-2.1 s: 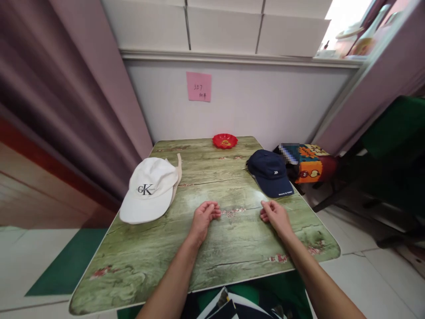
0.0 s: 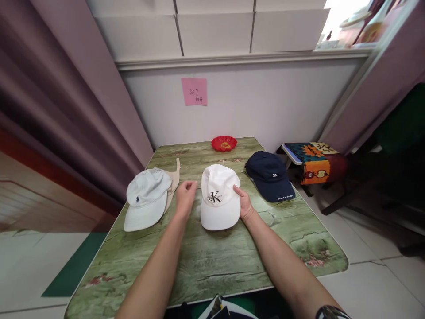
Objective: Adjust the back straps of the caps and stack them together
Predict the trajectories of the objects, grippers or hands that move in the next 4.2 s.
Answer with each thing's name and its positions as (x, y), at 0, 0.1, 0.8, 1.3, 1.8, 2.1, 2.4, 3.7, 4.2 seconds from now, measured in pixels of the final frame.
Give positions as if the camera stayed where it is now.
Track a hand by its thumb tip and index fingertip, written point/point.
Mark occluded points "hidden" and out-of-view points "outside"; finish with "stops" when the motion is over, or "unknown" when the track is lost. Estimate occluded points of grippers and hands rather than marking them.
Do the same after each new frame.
white CK logo baseball cap: (220, 196) (221, 195) (213, 206) (213, 214) (216, 218) (221, 203) (219, 201) (209, 177) (211, 173)
left hand: (200, 181)/(198, 185) (197, 185)/(196, 191) (187, 194)/(198, 188) (183, 193)/(198, 190) (191, 193)/(203, 190) (194, 194)/(203, 193) (203, 205)/(204, 195) (192, 194)/(189, 188) (180, 193)/(191, 185)
right hand: (232, 187)/(221, 188) (234, 185)/(221, 186) (234, 190)/(221, 190) (233, 193)/(223, 192) (237, 193)/(225, 191) (241, 188)/(233, 181) (237, 184)/(230, 181) (228, 188)/(228, 182) (229, 188)/(230, 183)

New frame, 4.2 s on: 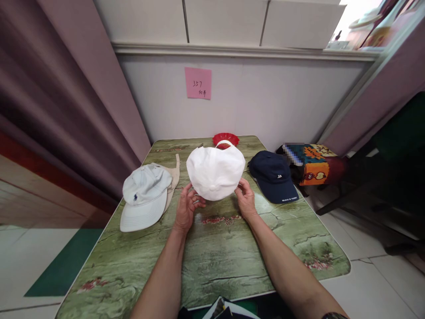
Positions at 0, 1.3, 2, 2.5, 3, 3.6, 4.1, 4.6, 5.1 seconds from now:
white CK logo baseball cap: (215, 171) (210, 189) (212, 190) (214, 191) (214, 192) (215, 192) (215, 191) (214, 191) (218, 191)
left hand: (183, 192)/(194, 183) (203, 195)/(190, 182) (205, 199)/(185, 184) (202, 200)/(202, 191) (202, 198)/(206, 195) (205, 196)/(206, 195) (209, 199)/(207, 195) (209, 200)/(212, 193) (207, 197)/(205, 198)
right hand: (234, 187)/(235, 182) (228, 197)/(225, 186) (230, 192)/(227, 188) (235, 196)/(229, 187) (229, 191)/(228, 193) (231, 191)/(225, 187) (221, 199)/(221, 198) (224, 196)/(222, 195) (219, 196)/(217, 192)

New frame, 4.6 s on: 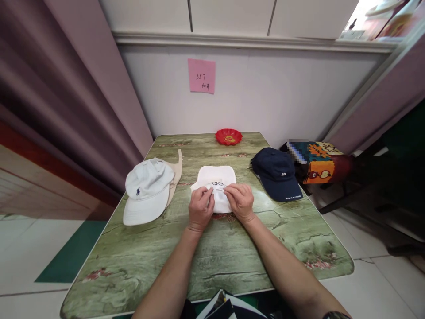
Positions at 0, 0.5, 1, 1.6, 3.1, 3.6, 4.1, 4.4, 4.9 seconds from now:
left hand: (211, 196)/(214, 189) (209, 194)/(207, 194) (210, 193)/(209, 193) (210, 193)/(209, 193) (212, 194)/(211, 193) (210, 194)/(206, 194) (194, 189)/(191, 190) (191, 186)/(196, 190) (203, 192)/(198, 192)
right hand: (227, 192)/(224, 191) (221, 192)/(219, 189) (219, 193)/(220, 195) (220, 193)/(220, 196) (219, 195)/(217, 196) (224, 195)/(220, 191) (221, 195)/(224, 190) (224, 194)/(226, 190) (224, 194)/(226, 185)

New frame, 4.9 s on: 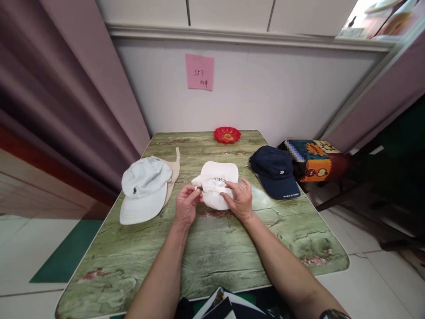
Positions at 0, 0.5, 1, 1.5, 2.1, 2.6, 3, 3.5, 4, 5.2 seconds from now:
left hand: (201, 190)/(196, 191) (197, 188)/(193, 189) (193, 186)/(191, 188) (202, 190)/(198, 189) (204, 191)/(200, 192) (206, 192)/(199, 182) (207, 193)/(206, 185) (211, 197)/(210, 196) (208, 195)/(208, 196) (216, 201)/(214, 201)
right hand: (222, 193)/(224, 184) (222, 192)/(223, 186) (229, 192)/(228, 181) (220, 195)/(222, 186) (221, 193)/(221, 188) (220, 194)/(222, 186) (224, 193)/(223, 186) (226, 192)/(224, 184) (220, 196)/(223, 185) (217, 199)/(219, 195)

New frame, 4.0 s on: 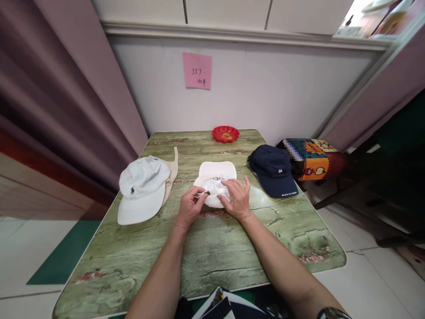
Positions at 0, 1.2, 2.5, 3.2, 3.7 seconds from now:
white CK logo baseball cap: (216, 183) (217, 182) (216, 182) (205, 188) (228, 178)
left hand: (207, 194)/(206, 195) (215, 200)/(212, 200) (211, 204)/(211, 197) (178, 185)/(184, 183) (198, 200)/(207, 191)
right hand: (219, 195)/(222, 184) (216, 198)/(217, 194) (237, 182)/(233, 184) (221, 195)/(222, 184) (240, 182)/(238, 178)

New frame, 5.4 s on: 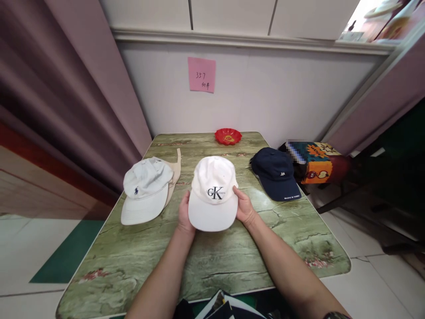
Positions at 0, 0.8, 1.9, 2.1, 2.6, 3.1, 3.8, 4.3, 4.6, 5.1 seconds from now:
white CK logo baseball cap: (214, 192) (215, 205) (216, 211) (217, 212) (216, 212) (215, 213) (215, 214) (214, 214) (216, 212) (219, 202)
left hand: (191, 191)/(209, 187) (187, 194)/(198, 184) (182, 192)/(205, 184) (192, 191)/(208, 182) (192, 190)/(210, 182) (191, 190)/(208, 182) (186, 191)/(203, 182) (184, 190)/(200, 184) (188, 188)/(205, 181) (201, 190)/(219, 184)
right hand: (231, 187)/(219, 189) (233, 187)/(216, 189) (238, 184)/(216, 188) (243, 185)/(219, 189) (237, 186)/(216, 190) (237, 185)/(216, 190) (239, 185)/(221, 187) (236, 183)/(220, 185) (237, 183)/(222, 183) (245, 181)/(222, 182)

